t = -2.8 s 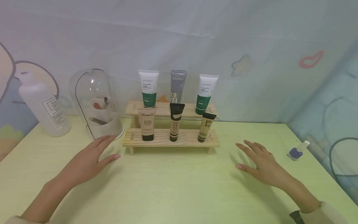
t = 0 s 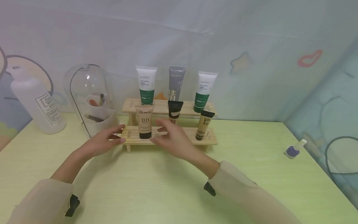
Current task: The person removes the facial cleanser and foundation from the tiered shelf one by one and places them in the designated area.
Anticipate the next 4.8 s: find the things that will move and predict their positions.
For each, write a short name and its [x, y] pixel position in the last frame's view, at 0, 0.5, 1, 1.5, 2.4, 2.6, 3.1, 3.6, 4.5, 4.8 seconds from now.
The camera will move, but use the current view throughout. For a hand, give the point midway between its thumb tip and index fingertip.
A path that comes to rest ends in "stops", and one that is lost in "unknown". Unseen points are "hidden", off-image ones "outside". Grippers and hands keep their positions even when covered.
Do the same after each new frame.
beige BB cream tube: [145, 122] [145, 122] [145, 122] [144, 123] [147, 133] [150, 137] [174, 150] [209, 152] [240, 139] [237, 134]
right hand: [153, 128] [149, 124] [148, 123] [147, 124] [150, 135] [152, 138] [176, 150] [208, 152] [238, 135] [236, 131]

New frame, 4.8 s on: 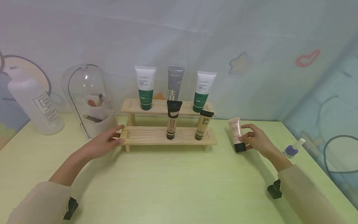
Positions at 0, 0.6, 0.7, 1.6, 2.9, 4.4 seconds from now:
beige BB cream tube: [237, 134] [231, 133] [230, 133] [227, 130] stops
right hand: [235, 131] [230, 128] [230, 128] [227, 132] [227, 132] [199, 144]

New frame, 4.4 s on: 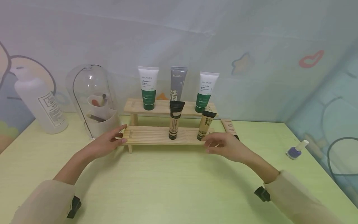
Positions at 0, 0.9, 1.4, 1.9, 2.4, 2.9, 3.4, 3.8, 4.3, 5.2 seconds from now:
black and beige foundation tube: [175, 120] [175, 120] [175, 120] [175, 121] [177, 123] [184, 130] [199, 138] [221, 138] [246, 128] [244, 131]
right hand: [201, 144] [178, 131] [175, 129] [173, 124] [174, 127] [180, 133] [195, 139] [214, 139] [239, 130] [239, 131]

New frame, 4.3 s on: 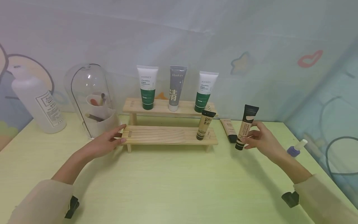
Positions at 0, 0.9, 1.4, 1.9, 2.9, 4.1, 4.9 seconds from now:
black and beige foundation tube: [246, 128] [243, 130] [241, 133] [240, 133] [238, 131] [237, 128] [237, 128]
right hand: [238, 130] [238, 131] [237, 133] [236, 133] [236, 130] [226, 129] [204, 131]

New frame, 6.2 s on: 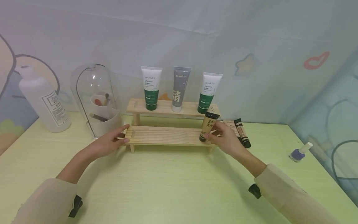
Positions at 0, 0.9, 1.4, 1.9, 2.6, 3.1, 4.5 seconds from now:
small yellowish foundation tube with black ends: [208, 127] [218, 130] [237, 131] [254, 134] [259, 143] [256, 145] [249, 135]
right hand: [202, 130] [213, 133] [231, 133] [249, 135] [252, 142] [250, 142] [247, 135]

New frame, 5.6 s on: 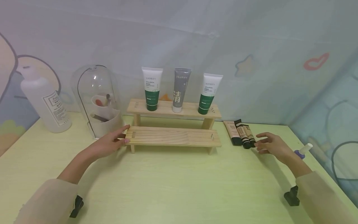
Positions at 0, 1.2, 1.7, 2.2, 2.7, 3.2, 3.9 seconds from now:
right hand: [250, 138] [230, 132] [216, 129] [200, 129] [185, 127] [170, 120] [160, 108]

